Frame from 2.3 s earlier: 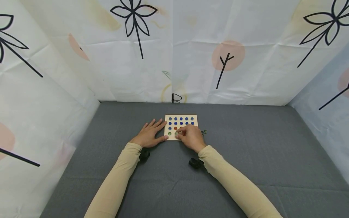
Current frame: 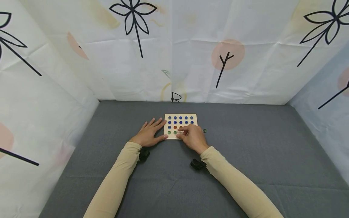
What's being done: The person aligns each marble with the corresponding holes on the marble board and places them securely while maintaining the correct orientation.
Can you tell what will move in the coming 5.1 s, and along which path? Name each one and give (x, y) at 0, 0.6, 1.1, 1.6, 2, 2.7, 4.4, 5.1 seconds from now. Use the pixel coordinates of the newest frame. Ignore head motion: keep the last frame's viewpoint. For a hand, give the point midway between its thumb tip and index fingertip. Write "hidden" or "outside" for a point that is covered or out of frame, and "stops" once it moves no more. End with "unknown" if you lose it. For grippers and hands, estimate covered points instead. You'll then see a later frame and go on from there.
green glass marble: (202, 135) (202, 135) (202, 135) (202, 135) (202, 135) (202, 135) (196, 132) (188, 132)
right hand: (176, 133) (183, 133) (190, 133) (197, 134) (199, 135) (200, 137) (195, 134) (186, 133)

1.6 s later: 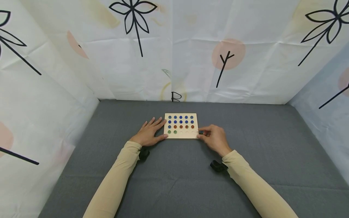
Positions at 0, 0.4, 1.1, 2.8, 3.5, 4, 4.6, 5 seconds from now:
green glass marble: (203, 134) (203, 134) (202, 135) (196, 132) (188, 132) (184, 132) (182, 132) (181, 132)
right hand: (197, 134) (199, 135) (200, 136) (195, 133) (186, 133) (181, 133) stops

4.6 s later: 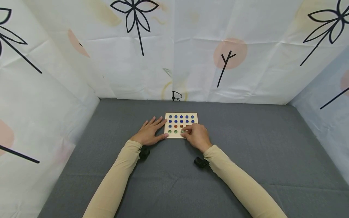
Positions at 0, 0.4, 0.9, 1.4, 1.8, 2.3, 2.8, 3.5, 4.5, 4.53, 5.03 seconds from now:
right hand: (180, 133) (180, 132) (180, 132) (180, 132) (182, 132) (188, 132) (196, 132) (202, 131) stops

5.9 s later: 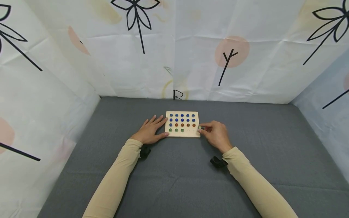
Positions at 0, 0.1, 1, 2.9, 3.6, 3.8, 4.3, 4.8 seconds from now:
green glass marble: (200, 128) (199, 128) (190, 130) stops
right hand: (198, 129) (197, 129) (188, 131) (191, 130) (200, 130) (202, 130) stops

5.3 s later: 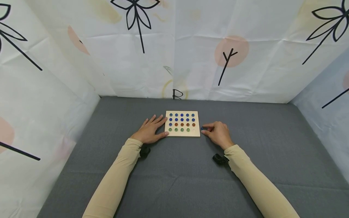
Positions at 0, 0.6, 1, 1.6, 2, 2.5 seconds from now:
blue glass marble: (203, 128) (203, 128) (202, 127) (198, 128) (196, 130) (195, 130)
right hand: (202, 129) (202, 129) (201, 128) (197, 129) (195, 131) (194, 130)

